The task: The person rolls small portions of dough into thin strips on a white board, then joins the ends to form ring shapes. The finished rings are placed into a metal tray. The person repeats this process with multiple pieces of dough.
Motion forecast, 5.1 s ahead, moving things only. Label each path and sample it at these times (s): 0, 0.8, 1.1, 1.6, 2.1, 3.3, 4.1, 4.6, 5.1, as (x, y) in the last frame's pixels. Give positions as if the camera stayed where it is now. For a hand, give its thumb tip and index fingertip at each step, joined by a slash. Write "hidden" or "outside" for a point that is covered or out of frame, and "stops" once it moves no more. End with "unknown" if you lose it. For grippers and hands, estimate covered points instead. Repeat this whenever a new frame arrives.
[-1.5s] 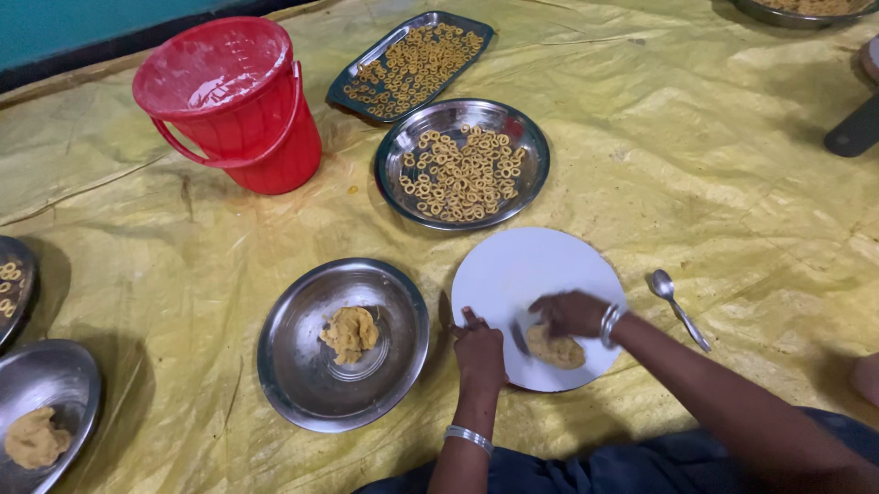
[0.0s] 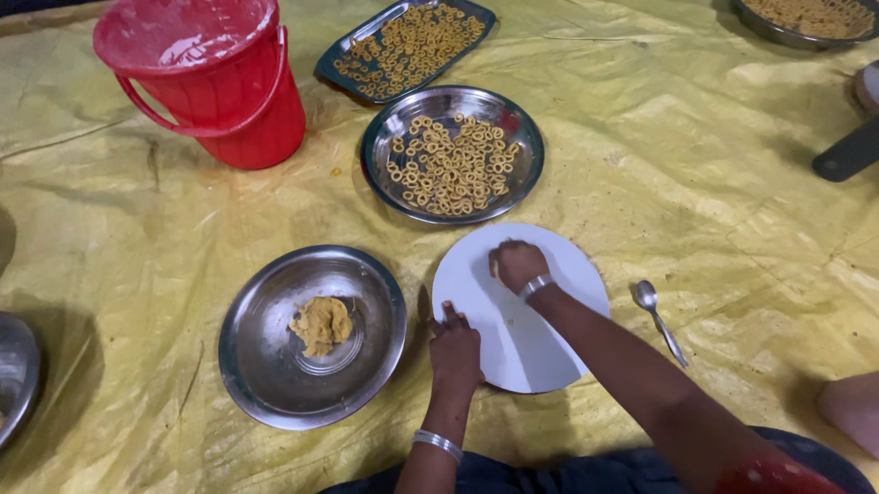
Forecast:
thick yellow dough log: (497, 266) (492, 274) (491, 278) (503, 334) (493, 318) (529, 343) (550, 335) (564, 329) (505, 267)
left hand: (475, 378)/(458, 315) (463, 364)/(464, 337) (467, 380)/(462, 336) (477, 384)/(448, 306) (471, 369)/(447, 305) (476, 382)/(448, 304) (478, 384)/(448, 306) (476, 377)/(447, 303) (463, 345)/(452, 309)
right hand: (498, 267)/(496, 272) (479, 273)/(486, 225) (466, 252)/(482, 204) (501, 351)/(494, 297) (489, 333)/(485, 286) (523, 358)/(525, 328) (512, 236)/(527, 185) (550, 411)/(546, 339) (480, 249)/(487, 205)

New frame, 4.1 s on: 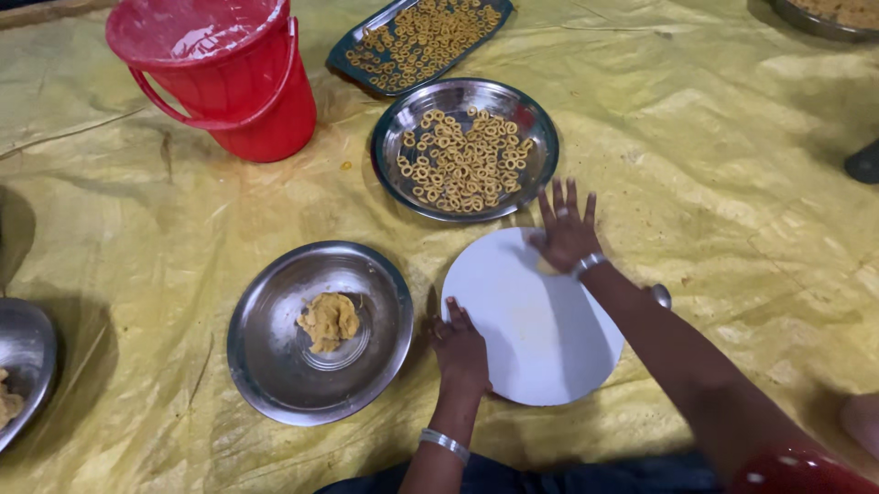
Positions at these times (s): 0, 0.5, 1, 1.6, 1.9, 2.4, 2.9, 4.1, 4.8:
thick yellow dough log: (558, 345) (573, 340) (515, 271) (570, 305) (530, 340) (533, 363) (536, 385) (535, 326) (539, 309)
left hand: (483, 389)/(456, 309) (481, 382)/(455, 305) (470, 349)/(459, 311) (479, 385)/(458, 307) (472, 360)/(454, 295) (475, 373)/(464, 305) (465, 345)/(466, 327) stops
right hand: (525, 240)/(543, 188) (555, 422)/(555, 349) (491, 251)/(500, 207) (574, 307)/(579, 291) (505, 399)/(493, 356) (474, 310)/(471, 264) (572, 399)/(532, 369) (532, 389)/(531, 331) (525, 389)/(515, 318)

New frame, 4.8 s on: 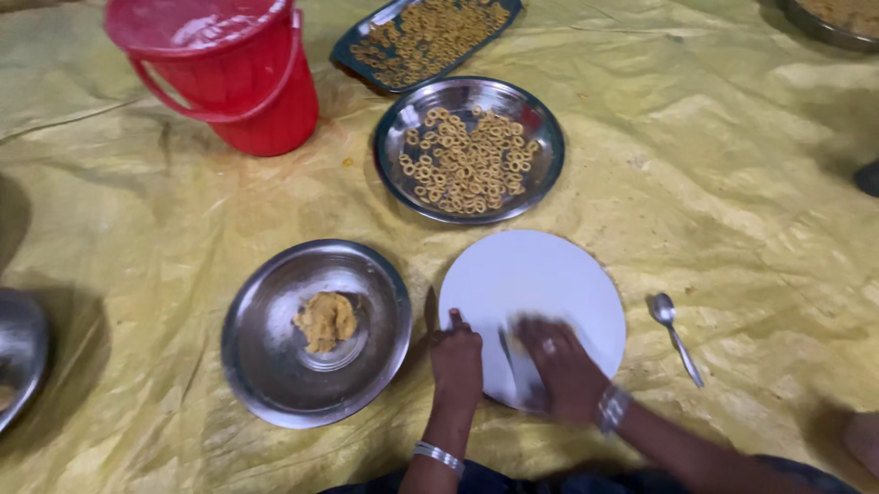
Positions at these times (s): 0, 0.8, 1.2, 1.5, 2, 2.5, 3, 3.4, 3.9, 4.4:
thick yellow dough log: (543, 317) (547, 297) (558, 328) (550, 262) (536, 310) (509, 287) (495, 259) (500, 255) stops
left hand: (463, 351)/(466, 336) (460, 350)/(462, 341) (464, 343)/(464, 331) (463, 348)/(463, 339) (463, 346)/(468, 337) (464, 346)/(469, 338) (463, 345)/(466, 336) (461, 340)/(466, 332) (462, 338)/(464, 330) (462, 325)/(460, 324)
right hand: (527, 398)/(519, 326) (497, 329)/(499, 262) (513, 383)/(515, 327) (482, 234)/(501, 189) (512, 321)/(503, 304) (543, 281)/(540, 275) (531, 272)/(531, 265) (553, 257)/(524, 247) (544, 345)/(568, 302) (539, 349)/(566, 305)

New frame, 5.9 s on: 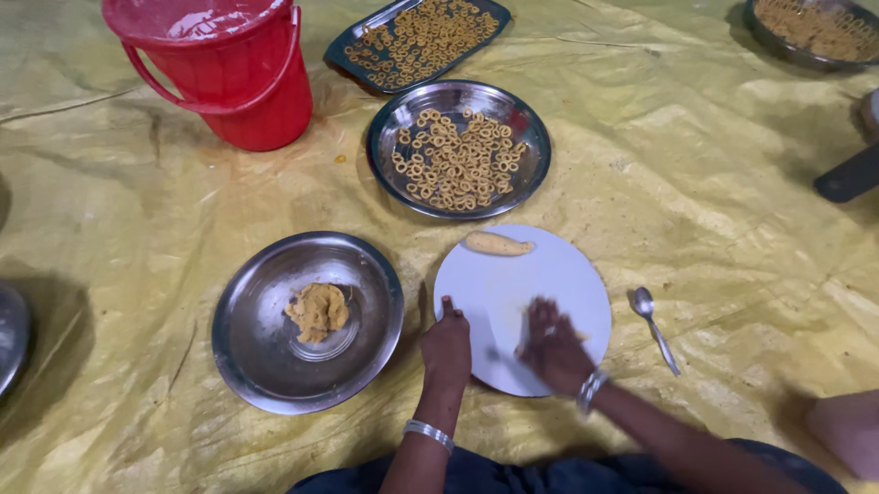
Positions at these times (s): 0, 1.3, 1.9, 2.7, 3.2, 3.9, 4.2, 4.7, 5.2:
thin yellow dough strip: (577, 335) (536, 288) (541, 348) (516, 288) (532, 314) (521, 335) (538, 326) (520, 327) (516, 320)
left hand: (451, 331)/(456, 310) (456, 324)/(455, 309) (461, 320)/(455, 302) (461, 319)/(451, 301) (460, 317)/(447, 297) (503, 328)/(496, 286) (525, 347)/(518, 329) (498, 337)/(501, 313) (496, 335)/(492, 316)
right hand: (522, 353)/(537, 305) (534, 318)/(561, 267) (485, 395)/(512, 333) (502, 312)/(529, 273) (543, 288)/(534, 259) (511, 304)/(515, 300) (572, 311)/(571, 302) (521, 394)/(539, 329) (526, 358)/(546, 307)

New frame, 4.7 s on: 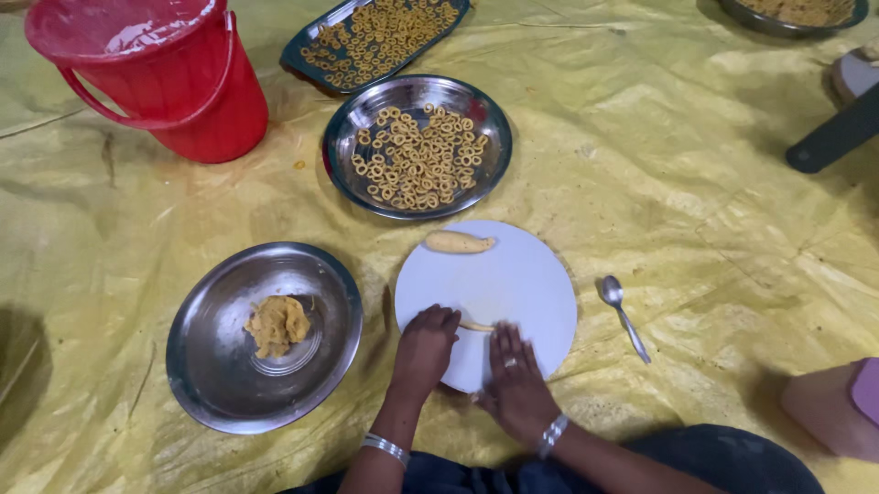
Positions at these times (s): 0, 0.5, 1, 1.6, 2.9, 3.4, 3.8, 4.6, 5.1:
thin yellow dough strip: (475, 327) (472, 320) (471, 318) (487, 320) (452, 303) (451, 300) (466, 308) (457, 302) (455, 289)
left hand: (454, 338)/(456, 314) (453, 336)/(448, 317) (428, 332)/(437, 317) (471, 349)/(472, 316) (486, 353)/(484, 322) (478, 357)/(471, 305) (478, 347)/(466, 301) (442, 323)/(451, 296) (448, 332)/(463, 295)
right hand: (479, 395)/(495, 328) (484, 358)/(502, 305) (490, 352)/(509, 294) (495, 371)/(514, 316) (501, 335)/(517, 286) (501, 344)/(526, 292) (499, 354)/(523, 298) (487, 380)/(496, 307) (497, 384)/(471, 330)

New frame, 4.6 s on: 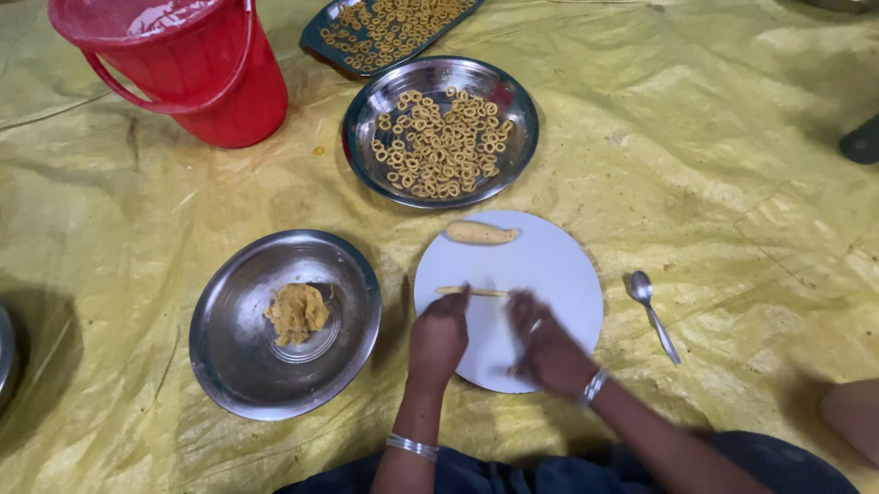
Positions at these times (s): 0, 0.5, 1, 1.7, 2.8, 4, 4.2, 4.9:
short thin yellow dough strip: hidden hidden hidden hidden hidden (487, 305) (502, 306) (520, 286)
left hand: (457, 312)/(467, 285) (462, 321)/(479, 284) (447, 308)/(454, 275) (447, 306)/(457, 277) (440, 310)/(451, 281) (432, 304)/(435, 275) (433, 305)/(435, 276) (443, 306)/(448, 280)
right hand: (501, 371)/(513, 298) (510, 375)/(486, 320) (498, 385)/(499, 318) (495, 356)/(517, 291) (504, 337)/(528, 277) (490, 377)/(491, 309) (489, 363)/(513, 296) (525, 297)/(529, 272)

